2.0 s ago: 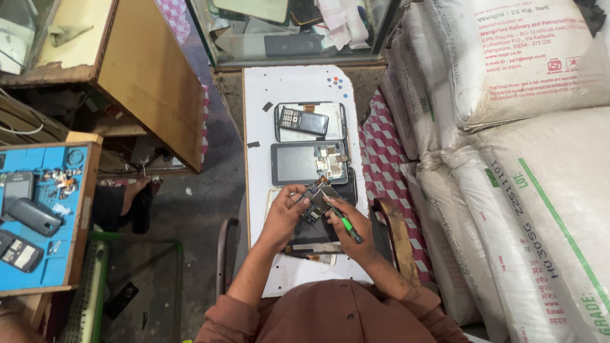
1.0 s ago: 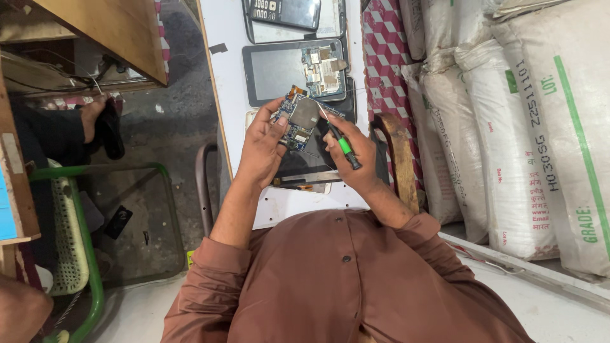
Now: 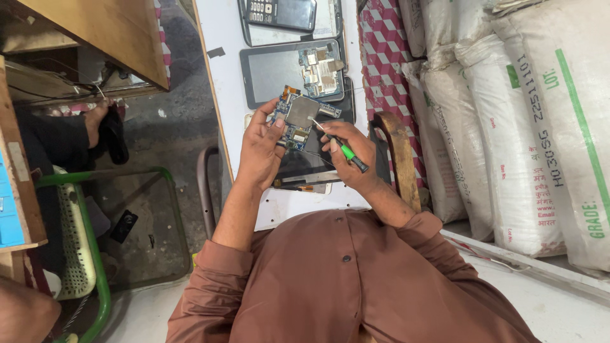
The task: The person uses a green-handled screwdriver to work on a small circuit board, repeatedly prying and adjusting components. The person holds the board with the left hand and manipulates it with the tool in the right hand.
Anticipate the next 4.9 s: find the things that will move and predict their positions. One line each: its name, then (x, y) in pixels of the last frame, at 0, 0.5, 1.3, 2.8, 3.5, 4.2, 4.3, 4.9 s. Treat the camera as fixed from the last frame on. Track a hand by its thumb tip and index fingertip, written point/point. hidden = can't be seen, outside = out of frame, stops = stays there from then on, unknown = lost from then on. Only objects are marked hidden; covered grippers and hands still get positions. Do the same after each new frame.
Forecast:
green-handled screwdriver: (345, 150) (337, 150) (332, 151) (330, 154) (329, 154) (328, 154) (329, 154) (334, 156)
right hand: (331, 142)/(325, 131) (324, 143)/(319, 130) (321, 146)/(315, 128) (321, 150)/(311, 131) (319, 149)/(311, 132) (316, 147)/(310, 130) (317, 146)/(310, 130) (318, 151)/(315, 133)

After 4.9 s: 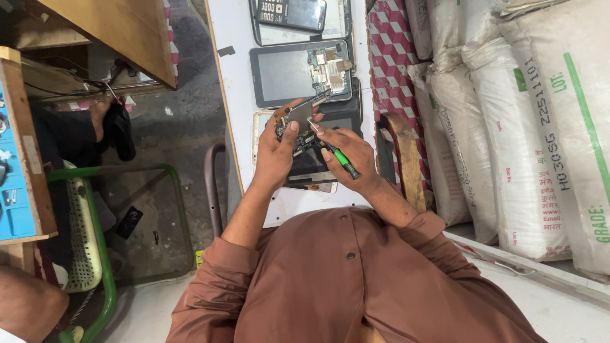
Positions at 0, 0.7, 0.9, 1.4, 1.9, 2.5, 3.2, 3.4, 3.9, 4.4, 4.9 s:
green-handled screwdriver: (339, 155) (338, 153) (338, 153) (335, 153) (337, 153) (344, 147) (344, 137) (342, 139) (345, 137) stops
left hand: (296, 120)/(301, 101) (293, 119)/(300, 101) (293, 119)/(299, 100) (293, 118)/(299, 99) (291, 119)/(297, 100) (291, 117)/(297, 99) (285, 113)/(297, 94) stops
right hand: (324, 151)/(321, 133) (326, 147)/(319, 133) (325, 147)/(318, 132) (326, 146)/(319, 130) (325, 147)/(319, 131) (328, 144)/(322, 129) (323, 131)/(320, 119) (322, 132)/(320, 121) (325, 130)/(320, 119) stops

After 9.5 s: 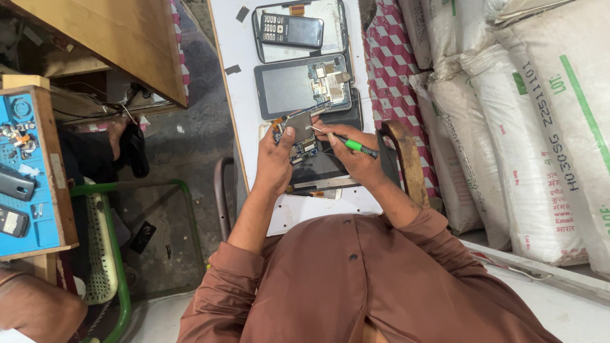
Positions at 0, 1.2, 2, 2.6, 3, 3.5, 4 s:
green-handled screwdriver: (352, 144) (352, 143) (356, 140) (346, 149) stops

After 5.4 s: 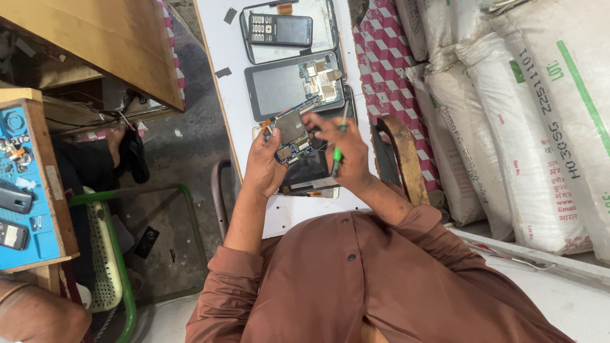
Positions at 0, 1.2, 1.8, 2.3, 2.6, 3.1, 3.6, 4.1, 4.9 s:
green-handled screwdriver: (339, 148) (350, 146) (350, 140) (356, 133) (357, 139) (342, 157) (328, 162) (336, 159) (340, 160)
left hand: (275, 127)/(290, 113) (280, 126)/(296, 112) (280, 125)/(295, 110) (277, 123)/(291, 108) (279, 120)/(292, 101) (284, 124)/(297, 105) (280, 123)/(296, 104) (284, 122)/(298, 104) (294, 129)/(294, 116)
right hand: (329, 141)/(319, 132) (340, 132)/(337, 133) (337, 129)/(331, 125) (358, 130)/(339, 116) (345, 127)/(332, 122) (323, 142)/(319, 132) (312, 150)/(309, 138) (316, 143)/(316, 134) (320, 144)/(319, 134)

